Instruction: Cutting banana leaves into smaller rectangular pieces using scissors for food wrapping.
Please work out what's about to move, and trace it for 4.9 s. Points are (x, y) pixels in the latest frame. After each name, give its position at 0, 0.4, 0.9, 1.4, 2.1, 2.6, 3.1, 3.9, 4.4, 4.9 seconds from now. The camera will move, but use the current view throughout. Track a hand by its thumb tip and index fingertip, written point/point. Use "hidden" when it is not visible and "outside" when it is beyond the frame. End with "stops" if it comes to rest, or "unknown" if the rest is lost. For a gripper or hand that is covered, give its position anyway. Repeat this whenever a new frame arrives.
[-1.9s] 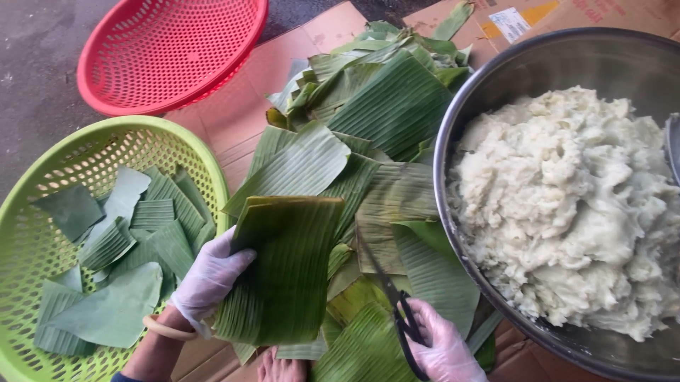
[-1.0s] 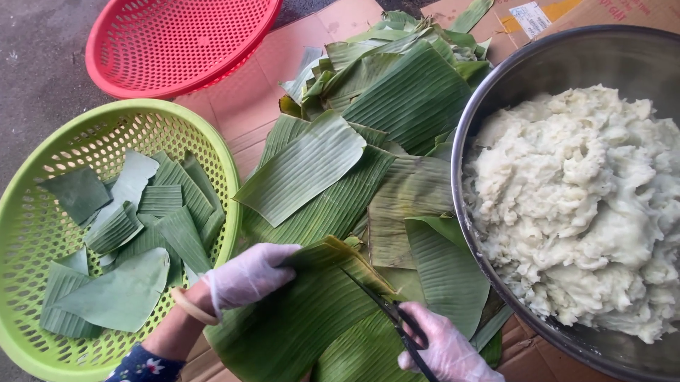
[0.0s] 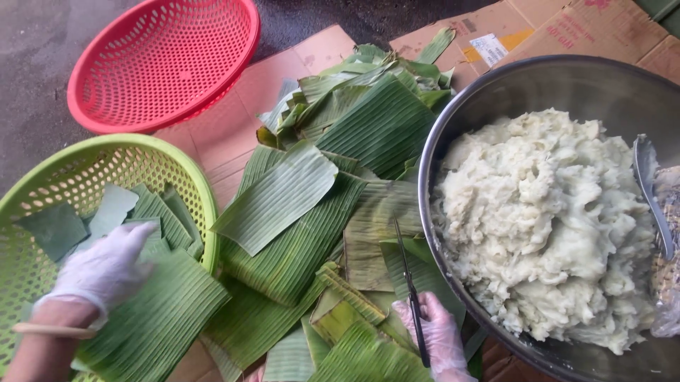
black scissors: (412, 295) (401, 289) (390, 292) (390, 315) (390, 315) (390, 315) (390, 315) (390, 315) (382, 328) (373, 340)
yellow-edged green banana leaf: (157, 316) (159, 293) stops
yellow-brown banana leaf: (380, 228) (380, 228) (380, 228) (367, 185) (390, 219) (361, 290) (363, 271) (384, 284) stops
small pale banana leaf piece: hidden hidden hidden hidden hidden hidden hidden (260, 213) (223, 205) (230, 203)
left hand: (153, 264)/(157, 228) (337, 137)/(328, 129) (336, 159)/(332, 131) (422, 219)/(415, 223) (388, 205)/(389, 200) (382, 226)/(372, 228) (408, 139)/(404, 137) (255, 254)/(269, 234) (247, 236)/(237, 191) (246, 217)/(249, 210)
right hand: (396, 309)/(408, 311) (388, 309)/(402, 307) (378, 316)/(394, 308) (448, 281)/(413, 281) (470, 272)/(434, 275) (465, 274)/(433, 276) (459, 277)/(425, 278) (435, 297)/(421, 301) (379, 341)/(391, 318) (385, 338)/(394, 317)

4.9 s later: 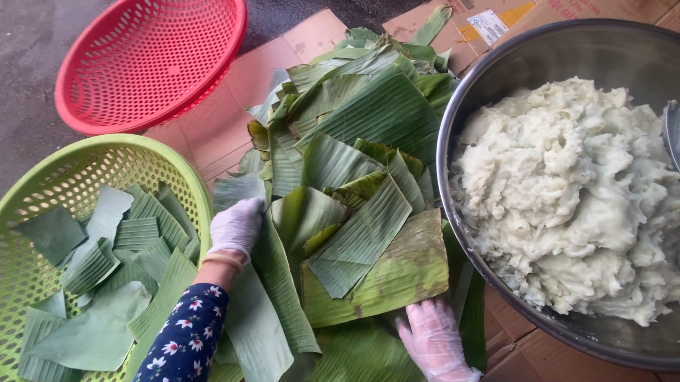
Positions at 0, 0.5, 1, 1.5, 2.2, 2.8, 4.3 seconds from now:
black scissors: (389, 322) (381, 335) (457, 287) (476, 257) (466, 260) (491, 249) (506, 250)
yellow-brown banana leaf: (393, 271) (393, 271) (395, 250) (461, 297) (461, 297) (461, 297) hidden
small pale banana leaf piece: (239, 193) (132, 262) (150, 273) stops
left hand: (254, 208)/(257, 202) (114, 234)/(95, 193) (350, 268)/(365, 252) (364, 255)/(372, 242) (315, 163)/(316, 147) (328, 256)/(339, 225) (362, 311)/(367, 300)
right hand: (399, 322)/(406, 300) (401, 339)/(400, 329) (465, 344)/(445, 320) (455, 298)/(453, 274) (447, 293)/(445, 273) (463, 287)/(464, 263) (473, 289)/(479, 263)

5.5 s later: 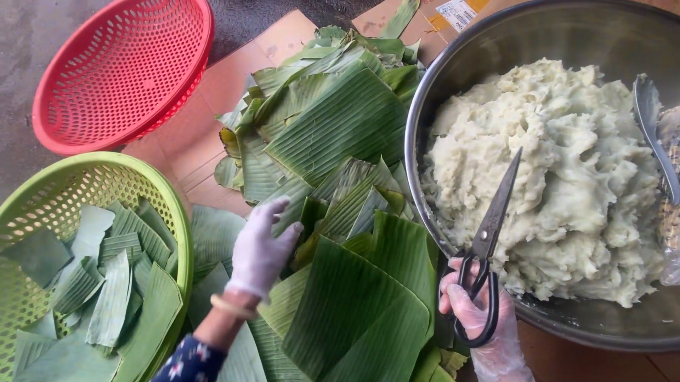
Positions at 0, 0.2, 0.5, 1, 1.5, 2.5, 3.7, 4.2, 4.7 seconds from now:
black scissors: (480, 253) (471, 253) (480, 249) (479, 247) (445, 252) (407, 258) (275, 304) stops
square dark banana leaf piece: (356, 316) (356, 316) (356, 316) (356, 316) (292, 211) (103, 272) stops
pale ribbed banana leaf: hidden (287, 198) (225, 37) (273, 137) stops
wide green banana leaf: hidden (334, 181) (268, 154) (295, 184) (295, 184) (290, 187) (256, 301) (270, 345) (243, 335)
left hand: (302, 237)/(297, 214) (301, 223)/(305, 212) (230, 140)/(234, 94) (311, 292)/(302, 232) (248, 241)/(242, 216) (251, 201)/(255, 194) (251, 353)/(260, 337) (229, 350)/(234, 340) (110, 311)/(139, 300)
right hand: (450, 291)/(453, 266) (442, 293)/(446, 267) (447, 291)/(452, 268) (447, 289)/(451, 264) (425, 296)/(433, 264) (413, 298)/(423, 273) (319, 338)/(316, 322) (289, 322)/(281, 302) (400, 264)/(404, 266)

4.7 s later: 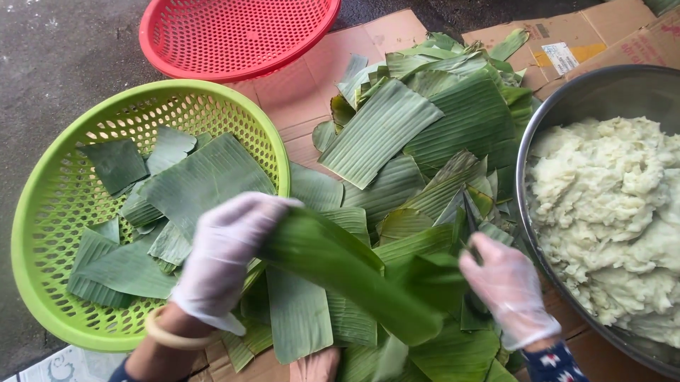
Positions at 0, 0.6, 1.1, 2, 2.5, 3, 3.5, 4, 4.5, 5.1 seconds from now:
wide green banana leaf: (345, 271) (269, 242) (325, 252) (352, 276) (355, 340) (337, 326) (192, 202) stops
rounded green banana leaf piece: (385, 189) (385, 189) (385, 189) (385, 189) (385, 189) (385, 189) (385, 189) (385, 189) (391, 193) (459, 288)
large green banana leaf: (446, 345) (446, 345) (446, 345) (446, 345) (446, 345) (446, 345) (451, 315) (457, 326) stops
left hand: (283, 209)/(297, 209) (238, 236)/(232, 215) (300, 265)/(308, 231) (294, 261)/(300, 253) (323, 279)/(337, 291) (288, 327)/(310, 313) (198, 233)/(173, 190) (333, 228)/(309, 202) (331, 214)/(326, 199) (382, 322)/(401, 302)
right hand: (471, 255)/(474, 257) (255, 191)/(247, 173) (329, 249)/(323, 230) (505, 214)/(513, 222) (303, 304)/(302, 286) (329, 233)/(345, 218) (515, 316)/(535, 292) (470, 293)/(463, 282) (480, 309)/(482, 283) (477, 290)/(476, 285)

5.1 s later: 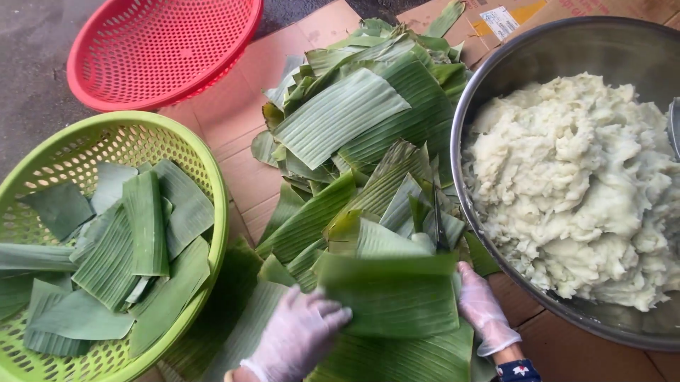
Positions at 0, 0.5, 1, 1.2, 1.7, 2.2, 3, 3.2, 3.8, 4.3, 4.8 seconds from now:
black scissors: (441, 242) (445, 249) (469, 277) (452, 267) (560, 271) (597, 267) (450, 240) (457, 238) (445, 240) (427, 250) (431, 250)
rounded green banana leaf piece: (388, 295) (371, 264) (181, 228) stops
glossy bright green banana leaf: (308, 218) (308, 218) (308, 218) (308, 218) (458, 98) (429, 223) stops
curled banana leaf strip: hidden hidden hidden hidden (356, 80) (400, 283) (419, 372) stops
rectangular banana leaf piece: hidden hidden hidden hidden hidden (354, 241) (383, 265) (394, 251) (358, 260) (370, 262) (302, 213)
pale gray-green banana leaf: hidden hidden hidden hidden (306, 150) (372, 298) stops
left hand: (331, 336)/(347, 312) (322, 276)/(319, 253) (181, 221)/(143, 175) (301, 245)/(272, 195) (302, 240)/(312, 206) (337, 311)/(355, 282) (373, 264)/(393, 221) (364, 250)/(375, 240) (243, 246)/(256, 239) (313, 269)/(309, 262) (265, 216)/(266, 216)
right hand: (445, 279)/(446, 272) (440, 277)/(459, 254) (446, 280)/(463, 270) (441, 281)/(454, 269) (499, 281)/(514, 273) (527, 271)/(544, 253) (440, 272)/(448, 252) (443, 272)/(453, 253) (440, 274)/(448, 254) (431, 285)/(438, 258) (431, 284)/(437, 259)

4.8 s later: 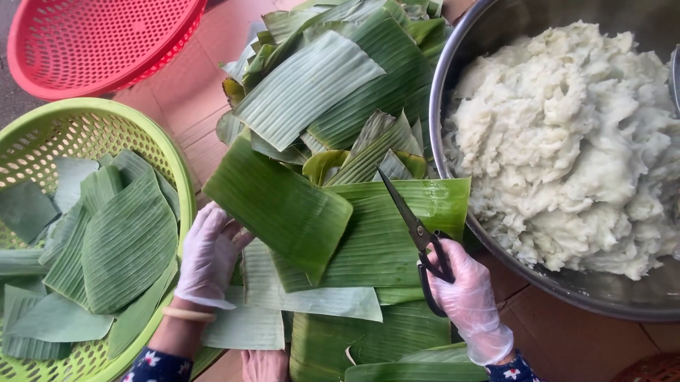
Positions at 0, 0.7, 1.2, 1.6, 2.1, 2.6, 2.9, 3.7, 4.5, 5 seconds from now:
black scissors: (422, 238) (393, 276) (381, 288) (372, 296) (409, 250) (426, 234) (404, 251) (352, 297) (368, 286) (388, 271)
rectangular banana leaf piece: (278, 207) (278, 274) (277, 309) (284, 334) (151, 253) (141, 253) stops
rectangular banana leaf piece: hidden (354, 240) (354, 240) (354, 240) (354, 240) (260, 194) (312, 229) (286, 252) (202, 274) (40, 206)
pale gray-green banana leaf: (297, 292) (297, 292) (297, 292) (297, 292) (297, 292) (297, 292) (297, 292) (297, 292) (297, 292) (277, 231)
left hand: (237, 213)/(240, 212) (268, 270)/(288, 244) (275, 284)/(303, 253) (291, 305)/(309, 299) (236, 246)/(227, 199) (249, 250)/(256, 218) (294, 234)/(292, 240) (288, 265)/(289, 253) (217, 281)/(213, 259) (254, 273)/(264, 250)
right hand: (424, 271)/(430, 244) (399, 334)/(397, 277) (381, 340)/(386, 288) (367, 336)/(380, 298) (417, 280)/(432, 258) (425, 270)/(434, 248) (407, 288)/(413, 266) (364, 327)/(344, 322) (374, 304)/(355, 314) (390, 291)/(375, 301)

